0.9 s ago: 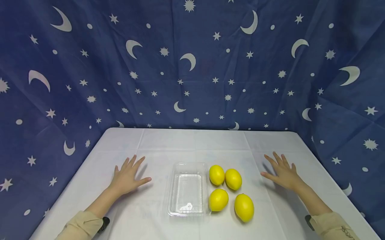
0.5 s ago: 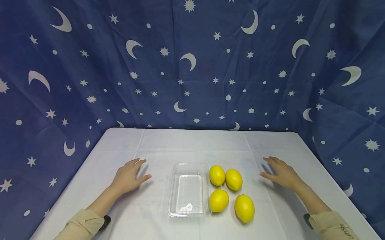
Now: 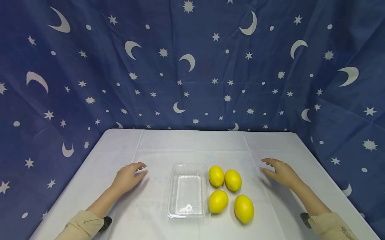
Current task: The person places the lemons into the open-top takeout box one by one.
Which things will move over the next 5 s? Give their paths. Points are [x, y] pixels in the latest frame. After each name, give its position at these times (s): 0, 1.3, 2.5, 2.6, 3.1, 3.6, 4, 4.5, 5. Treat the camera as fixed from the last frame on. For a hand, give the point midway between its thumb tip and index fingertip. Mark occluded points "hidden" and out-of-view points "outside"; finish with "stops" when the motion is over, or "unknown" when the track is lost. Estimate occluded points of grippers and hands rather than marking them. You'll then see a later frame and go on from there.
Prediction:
yellow lemon: [244, 209] [244, 209] [243, 209] [243, 209] [242, 202] [230, 190] [213, 182] [196, 177] [188, 179]
left hand: [145, 169] [164, 176] [171, 186] stops
right hand: [261, 165] [240, 185] [235, 201] [234, 201] [234, 194] [223, 183] [206, 176] [189, 171] [181, 173]

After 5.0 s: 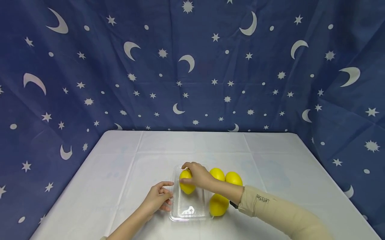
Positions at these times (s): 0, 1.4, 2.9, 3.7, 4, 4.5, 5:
right hand: [180, 176] [181, 181] [201, 185] [215, 196] [214, 200] [215, 204] [215, 204]

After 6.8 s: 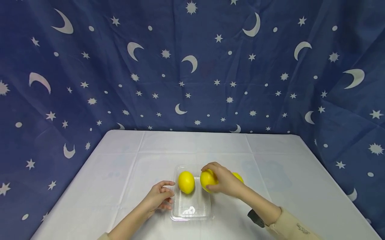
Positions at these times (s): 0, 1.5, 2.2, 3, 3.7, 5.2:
yellow lemon: [209, 181] [201, 183] [201, 183] [201, 180] stops
right hand: [204, 180] [195, 183] [197, 181] [207, 180] [227, 178] [233, 179]

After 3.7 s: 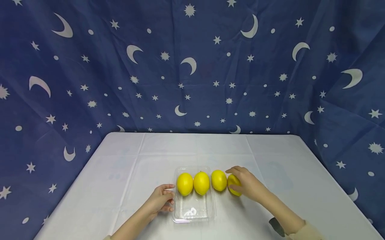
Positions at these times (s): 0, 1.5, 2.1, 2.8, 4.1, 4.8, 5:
yellow lemon: [235, 185] [237, 183] [230, 180] [210, 186] [189, 202] [186, 205] [186, 205]
right hand: [227, 179] [233, 180] [227, 178] [206, 183] [183, 199] [181, 204] [181, 204]

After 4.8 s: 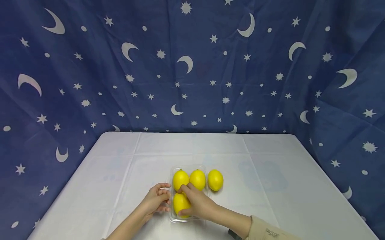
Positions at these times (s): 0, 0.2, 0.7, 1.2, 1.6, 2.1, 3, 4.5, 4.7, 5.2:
right hand: [177, 204] [177, 205] [180, 201] [185, 197] [191, 193] [199, 186] [215, 164] [212, 173] [213, 173] [215, 170]

